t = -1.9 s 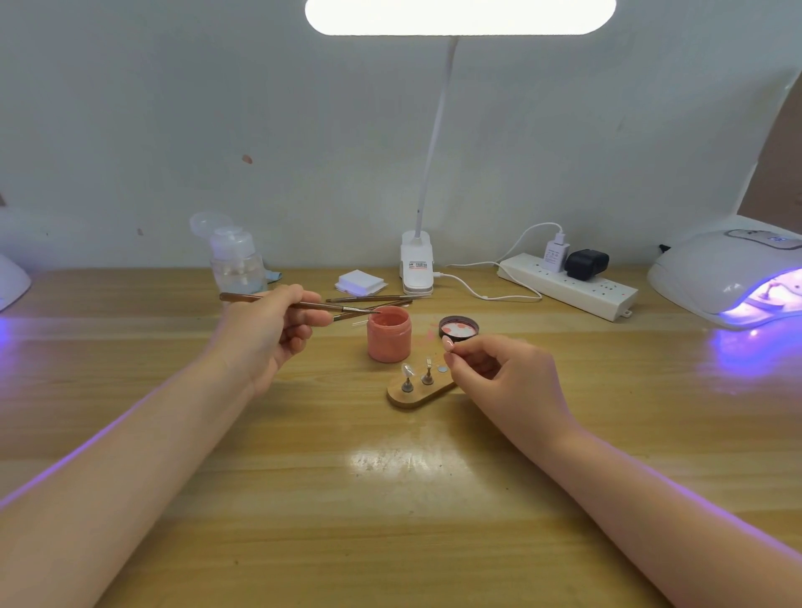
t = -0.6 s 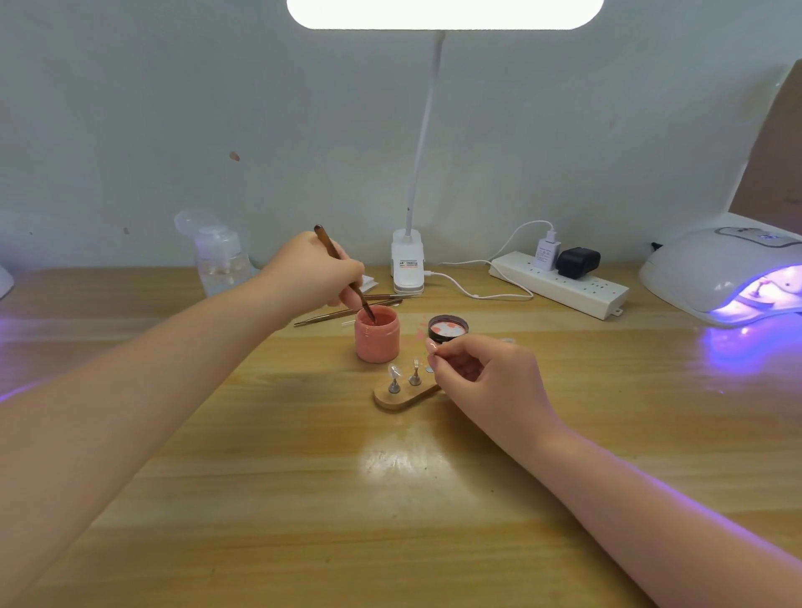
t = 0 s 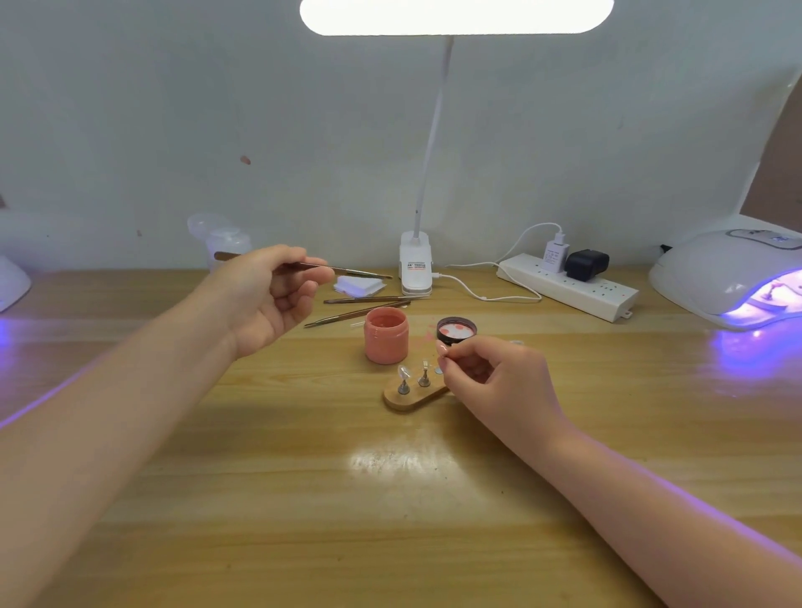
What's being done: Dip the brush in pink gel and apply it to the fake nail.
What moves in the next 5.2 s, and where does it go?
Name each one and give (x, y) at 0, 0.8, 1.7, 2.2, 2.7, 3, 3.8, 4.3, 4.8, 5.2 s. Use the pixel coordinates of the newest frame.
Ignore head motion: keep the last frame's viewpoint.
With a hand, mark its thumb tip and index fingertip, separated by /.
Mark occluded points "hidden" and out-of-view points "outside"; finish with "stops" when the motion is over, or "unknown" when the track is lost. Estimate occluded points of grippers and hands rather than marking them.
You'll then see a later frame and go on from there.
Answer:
brown-handled nail brush: (305, 267) (374, 380) (370, 398) (383, 385) (368, 384) (363, 387) (368, 278) (309, 269) (303, 293) (326, 304)
left hand: (305, 254)/(323, 266) (398, 369)/(412, 357) (403, 380)/(415, 377) (411, 379)/(426, 363) (397, 369)/(414, 359) (396, 370)/(408, 366) (373, 290)/(373, 295) (320, 277)/(331, 282) (315, 296)/(324, 298) (357, 296)/(369, 287)
right hand: (445, 362)/(441, 365) (445, 354)/(441, 350) stops

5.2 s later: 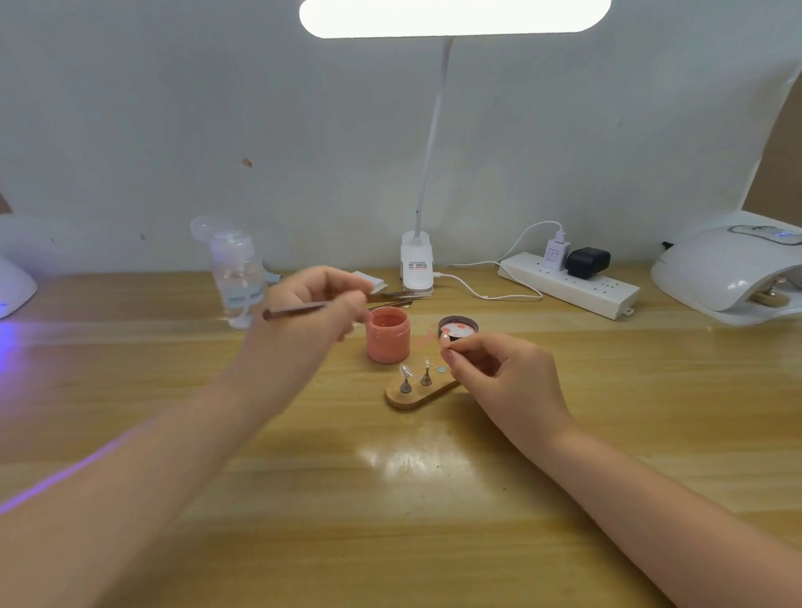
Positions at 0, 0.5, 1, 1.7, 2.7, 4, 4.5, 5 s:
brown-handled nail brush: (328, 305) (378, 385) (376, 384) (375, 386) (369, 384) (371, 388) (377, 394) (360, 374)
left hand: (359, 296)/(370, 287) (402, 372)/(418, 363) (399, 371)/(414, 359) (399, 372)/(413, 359) (397, 370)/(406, 365) (398, 376)/(411, 369) (401, 385)/(414, 380) (383, 353)/(395, 360)

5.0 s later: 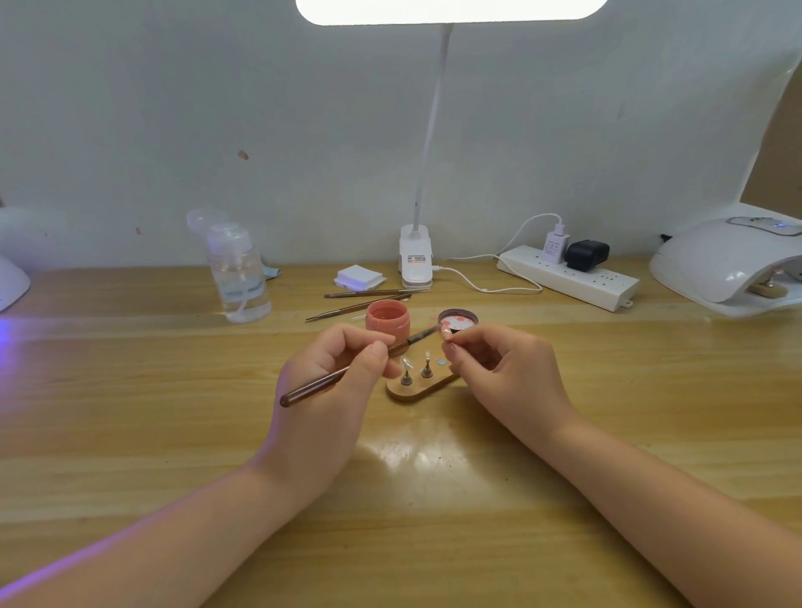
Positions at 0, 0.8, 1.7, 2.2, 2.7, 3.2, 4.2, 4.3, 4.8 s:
brown-handled nail brush: (361, 365) (376, 381) (385, 371) (372, 376) (386, 381) (385, 376) (375, 367) stops
fake nail on small metal stand: (447, 337) (449, 338) (450, 336) (451, 335) (451, 335) (452, 334) (441, 354) stops
left hand: (384, 343)/(396, 351) (407, 368)/(415, 356) (410, 366)/(422, 349) (398, 362)/(410, 350) (408, 374)/(424, 363) (409, 370)/(425, 356) (400, 357)/(408, 342) stops
right hand: (447, 349)/(443, 342) (448, 349)/(445, 343) (449, 345)/(445, 343) (451, 345)/(446, 341) (452, 345)/(447, 340) (452, 345)/(448, 339) (441, 359)/(449, 368) (435, 361)/(446, 373) (425, 362)/(427, 371)

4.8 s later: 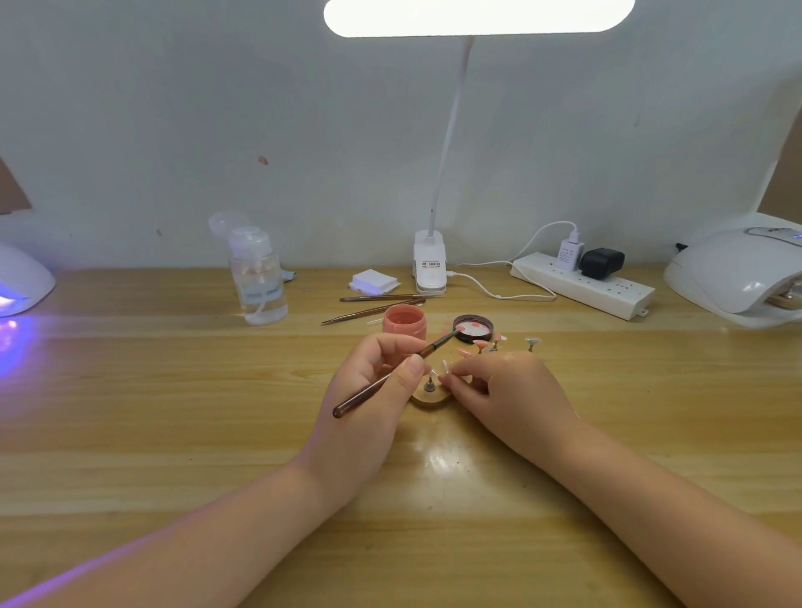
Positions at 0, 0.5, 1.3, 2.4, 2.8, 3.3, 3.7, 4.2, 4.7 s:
brown-handled nail brush: (397, 372) (344, 280) (371, 270) (290, 287) (365, 345) (401, 388) (403, 391) (392, 403) (399, 385)
fake nail on small metal stand: (447, 372) (458, 368) (458, 364) (460, 357) (467, 345) stops
left hand: (420, 362)/(431, 353) (370, 276)/(381, 284) (383, 277)/(380, 283) (313, 287)/(317, 287) (384, 327)/(396, 314) (428, 372)/(437, 362) (430, 378)/(443, 366) (420, 382)/(436, 373) (428, 373)/(439, 353)
right hand: (442, 367)/(443, 376) (456, 373)/(455, 382) (456, 374)/(453, 373) (458, 371)/(455, 367) (462, 357)/(462, 357) stops

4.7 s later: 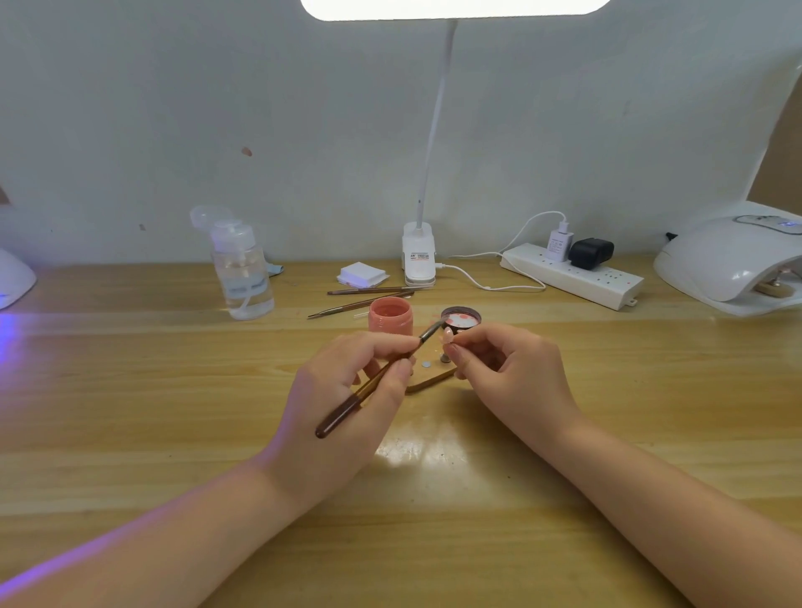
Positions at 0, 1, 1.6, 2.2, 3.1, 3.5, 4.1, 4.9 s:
brown-handled nail brush: (381, 377) (366, 379) (371, 397) (335, 263) (304, 279) (315, 298) (366, 339) (390, 381)
left hand: (410, 365)/(421, 345) (392, 359)/(409, 354) (404, 378)/(420, 373) (355, 255)/(364, 272) (314, 285)/(330, 289) (314, 299)/(326, 301) (392, 320)/(412, 316) (413, 366)/(426, 354)

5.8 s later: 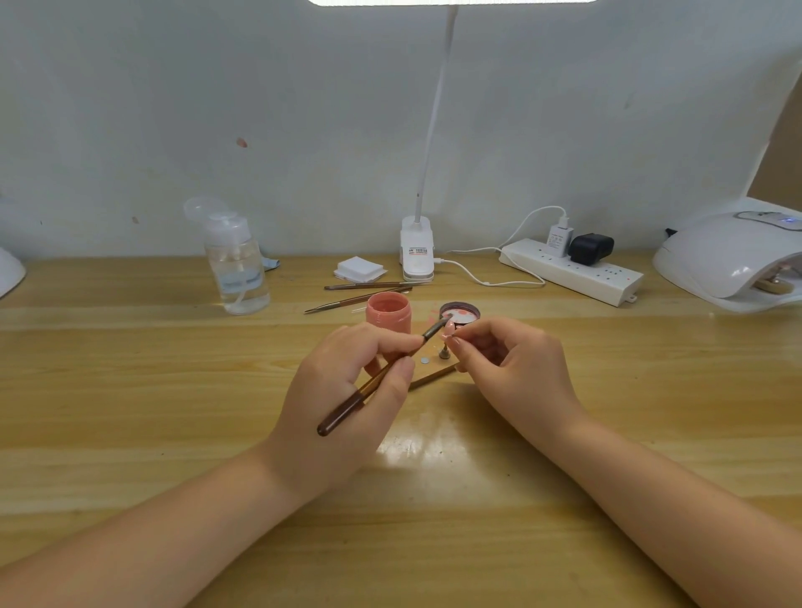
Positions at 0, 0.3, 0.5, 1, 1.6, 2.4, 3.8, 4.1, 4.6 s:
brown-handled nail brush: (385, 374) (376, 378) (382, 376) (380, 371) (370, 378) (387, 365) (344, 300) (356, 262) (353, 255)
left hand: (410, 358)/(425, 342) (402, 355)/(418, 346) (407, 361)/(422, 349) (405, 352)/(418, 336) (398, 354)/(413, 352) (416, 352)/(428, 334) (359, 294)/(376, 298) (368, 263)/(365, 282) (364, 259)/(370, 269)

